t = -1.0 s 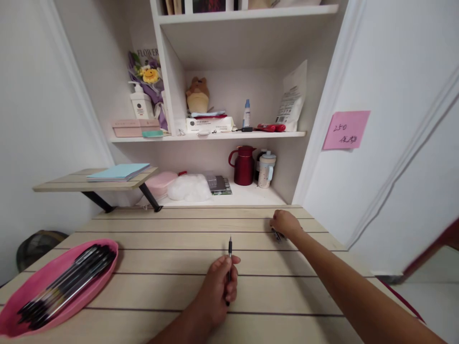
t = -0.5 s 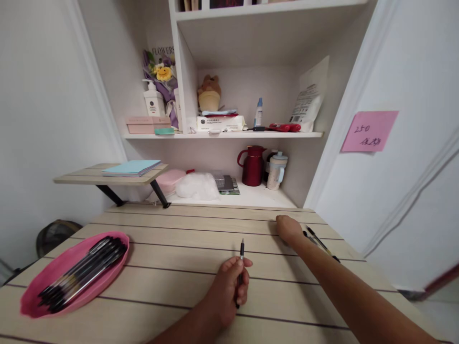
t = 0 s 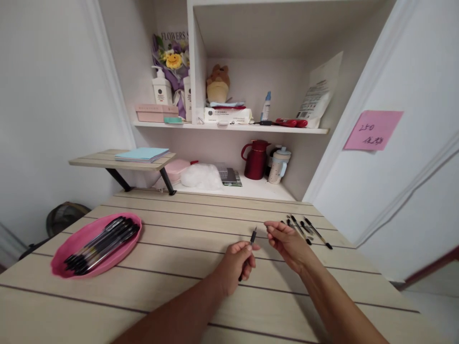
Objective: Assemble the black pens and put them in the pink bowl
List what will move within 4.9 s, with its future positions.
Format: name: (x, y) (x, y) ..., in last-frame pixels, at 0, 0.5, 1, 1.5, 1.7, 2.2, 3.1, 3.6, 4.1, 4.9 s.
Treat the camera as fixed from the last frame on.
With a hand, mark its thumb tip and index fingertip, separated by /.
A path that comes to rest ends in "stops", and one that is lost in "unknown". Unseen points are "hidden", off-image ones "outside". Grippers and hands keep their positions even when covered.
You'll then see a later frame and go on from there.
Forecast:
black pen body: (247, 253) (240, 264) (241, 266) (241, 267) (239, 265) (239, 264) (239, 264) (239, 266) (238, 262) (235, 260)
small silver pen tip cone: (266, 224) (263, 240) (256, 253) (256, 252) (255, 246) (255, 247) (256, 248) (254, 255) (254, 247) (251, 247)
left hand: (253, 246)/(258, 248) (245, 264)/(252, 259) (245, 270)/(252, 263) (245, 269)/(254, 263) (246, 266)/(253, 260) (245, 266)/(253, 260) (246, 268)/(253, 261) (246, 271)/(253, 261) (244, 268)/(248, 255) (241, 266)/(247, 255)
right hand: (268, 227)/(266, 225) (264, 240)/(265, 231) (257, 250)/(255, 236) (257, 249)/(253, 239) (257, 249)/(251, 243) (256, 249)/(254, 247) (254, 251)/(250, 245) (252, 252)/(256, 256) (252, 251)/(252, 247) (251, 250)/(249, 250)

